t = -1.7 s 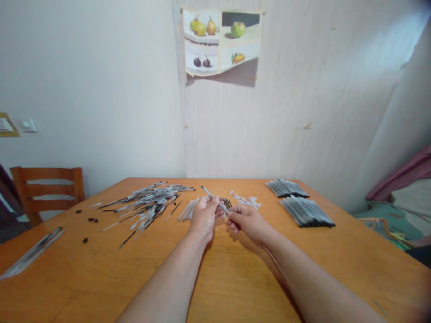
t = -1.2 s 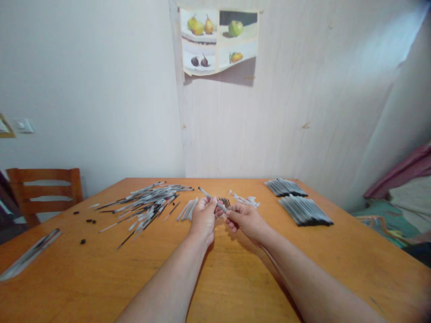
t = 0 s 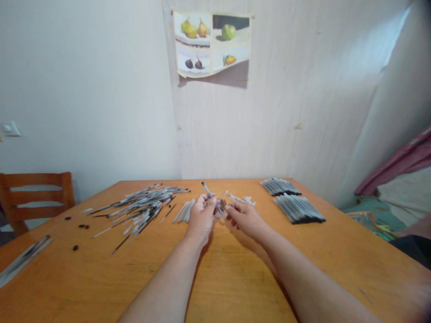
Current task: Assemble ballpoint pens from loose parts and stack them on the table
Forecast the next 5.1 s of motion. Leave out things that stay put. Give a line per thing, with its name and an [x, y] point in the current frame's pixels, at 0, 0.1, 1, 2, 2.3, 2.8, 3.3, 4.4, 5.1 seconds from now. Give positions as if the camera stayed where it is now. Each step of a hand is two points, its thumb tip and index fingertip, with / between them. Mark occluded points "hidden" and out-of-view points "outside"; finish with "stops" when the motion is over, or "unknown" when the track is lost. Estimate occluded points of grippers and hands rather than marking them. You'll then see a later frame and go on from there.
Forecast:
clear ballpoint pen with black end: [211, 197] [214, 197] [230, 209] [294, 202] [288, 206] [278, 199] [301, 197] [311, 207] hidden
left hand: [217, 198]/[215, 196] [221, 200]/[220, 197] [221, 210]/[224, 204] [221, 207]/[221, 201] [220, 206]/[220, 201] [220, 207]/[221, 203] [220, 207]/[220, 203] [219, 206]/[218, 202] [207, 200]/[207, 198]
right hand: [225, 208]/[227, 215] [231, 201]/[231, 209] [238, 210]/[240, 217] [296, 205]/[297, 211] [293, 211]/[294, 217] [283, 201]/[284, 205] [306, 197]/[307, 204] [317, 209]/[315, 219] [284, 203]/[283, 209]

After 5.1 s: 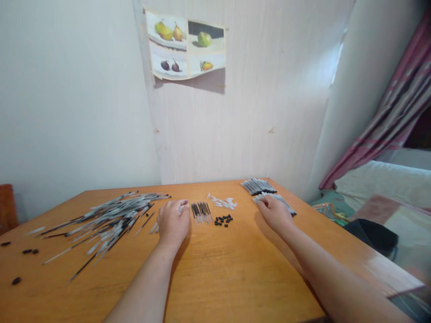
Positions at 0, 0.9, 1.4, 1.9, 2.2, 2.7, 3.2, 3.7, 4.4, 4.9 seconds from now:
clear ballpoint pen barrel: hidden hidden hidden hidden hidden [180, 204] [178, 203] [182, 213] [191, 216] [191, 214]
black ink refill: hidden hidden hidden hidden hidden hidden [194, 219] [203, 219] [203, 211] [217, 192]
left hand: [187, 206]/[188, 204] [166, 204]/[167, 200] [167, 203]/[169, 200] [173, 205]/[175, 201] [186, 212]/[193, 201] [182, 206]/[185, 203] [182, 203]/[184, 202] [188, 203]/[190, 209] [193, 204]/[195, 205] [203, 210]/[204, 212]
right hand: [261, 203]/[261, 208] [182, 227]/[188, 223] [187, 224]/[193, 221] unknown

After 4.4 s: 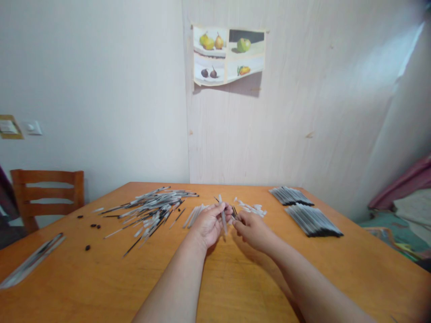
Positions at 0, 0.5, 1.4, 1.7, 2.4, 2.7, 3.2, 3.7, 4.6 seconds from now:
clear ballpoint pen barrel: [223, 216] [222, 214] [224, 218] [228, 222] [231, 223] [231, 225] [230, 227] [233, 226] [234, 225]
black ink refill: [234, 213] [251, 196] [250, 204] [251, 207] hidden hidden hidden hidden hidden
small black pen end cap: hidden hidden hidden hidden hidden hidden [254, 227] [252, 210] [249, 212]
left hand: [225, 205]/[227, 206] [235, 212]/[235, 214] [234, 220]/[236, 219] [242, 224]/[243, 227] [244, 221]/[244, 223] [242, 219]/[243, 219] [242, 220]/[243, 220] [245, 224]/[246, 225] [246, 227]/[247, 228]
right hand: [234, 220]/[238, 228] [267, 193]/[266, 198] [265, 196]/[263, 201] [264, 195]/[262, 192] [247, 205]/[243, 216] [259, 212]/[260, 219] [262, 239]/[260, 238] [254, 214]/[251, 214] [251, 215]/[249, 212]

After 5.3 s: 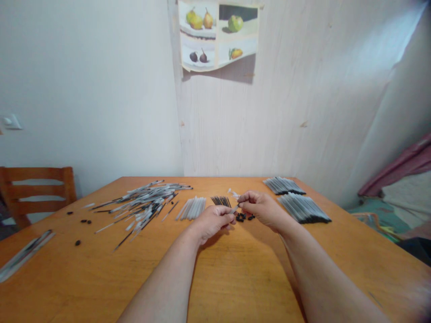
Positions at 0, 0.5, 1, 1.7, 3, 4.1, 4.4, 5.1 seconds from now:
clear ballpoint pen barrel: [225, 216] [226, 215] [227, 216] [227, 216] [226, 216] [228, 218] [229, 211] [221, 203]
small black pen end cap: [238, 204] [238, 206] [240, 209] [239, 207] [237, 205] [238, 200] [239, 200] [226, 189]
left hand: [237, 217]/[239, 218] [238, 218]/[239, 219] [239, 220]/[239, 221] [239, 217]/[239, 219] [237, 215]/[238, 215] [236, 212]/[235, 217] [236, 213]/[232, 217] [227, 203]/[225, 208]
right hand: [242, 207]/[239, 205] [239, 206]/[239, 207] [237, 204]/[244, 214] [237, 199]/[242, 211] [236, 197]/[239, 207] [239, 194]/[242, 203] [237, 195]/[242, 203] [262, 191]/[260, 196]

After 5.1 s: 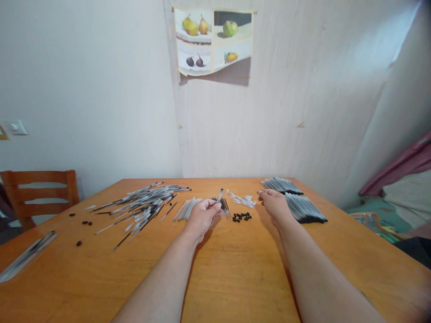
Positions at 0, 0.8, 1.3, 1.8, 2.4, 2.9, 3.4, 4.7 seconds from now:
clear ballpoint pen barrel: [218, 204] [213, 205] [212, 205] [210, 203] [203, 200] [204, 201] [208, 201] [209, 199]
small black pen end cap: [222, 190] [216, 188] [215, 187] [212, 185] [190, 185] [191, 186] [195, 187] [200, 182]
left hand: [223, 204]/[221, 209] [219, 201]/[218, 206] [218, 201]/[217, 206] [216, 199]/[215, 203] [205, 193]/[203, 196] [206, 193]/[204, 197] [210, 195]/[208, 198] [214, 195]/[212, 195]
right hand: [258, 192]/[257, 197] [263, 205]/[259, 203] [263, 208]/[263, 207] [263, 210]/[263, 212] [225, 214]/[226, 217] [219, 217]/[219, 219] [219, 215]/[220, 217] [221, 211]/[223, 217]

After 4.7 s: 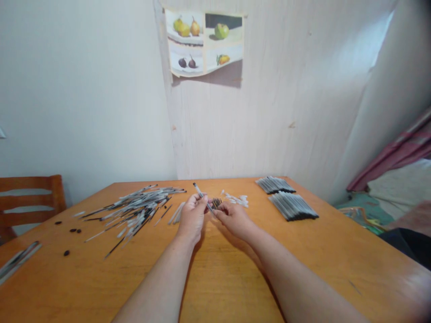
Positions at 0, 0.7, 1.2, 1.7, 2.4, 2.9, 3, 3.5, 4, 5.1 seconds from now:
clear ballpoint pen barrel: [204, 200] [221, 203] [223, 205] [222, 196] [218, 200] [297, 196] [308, 195] [309, 205] [306, 204] hidden
small black pen end cap: [195, 184] [222, 191] hidden hidden hidden hidden hidden hidden hidden hidden
left hand: [209, 196]/[207, 196] [223, 207]/[224, 204] [222, 210]/[226, 206] [204, 204]/[201, 195] [203, 201]/[202, 197] [210, 203]/[209, 199] [209, 203]/[210, 201] [210, 204]/[210, 201] [210, 204]/[210, 202] [199, 200]/[198, 197]
right hand: [216, 212]/[219, 218] [225, 199]/[222, 197] [227, 198]/[226, 199] [238, 194]/[238, 194] [240, 210]/[239, 215] [304, 198]/[301, 205] [317, 203]/[316, 212] [316, 209]/[315, 215] [317, 211]/[314, 217] [298, 198]/[294, 203]

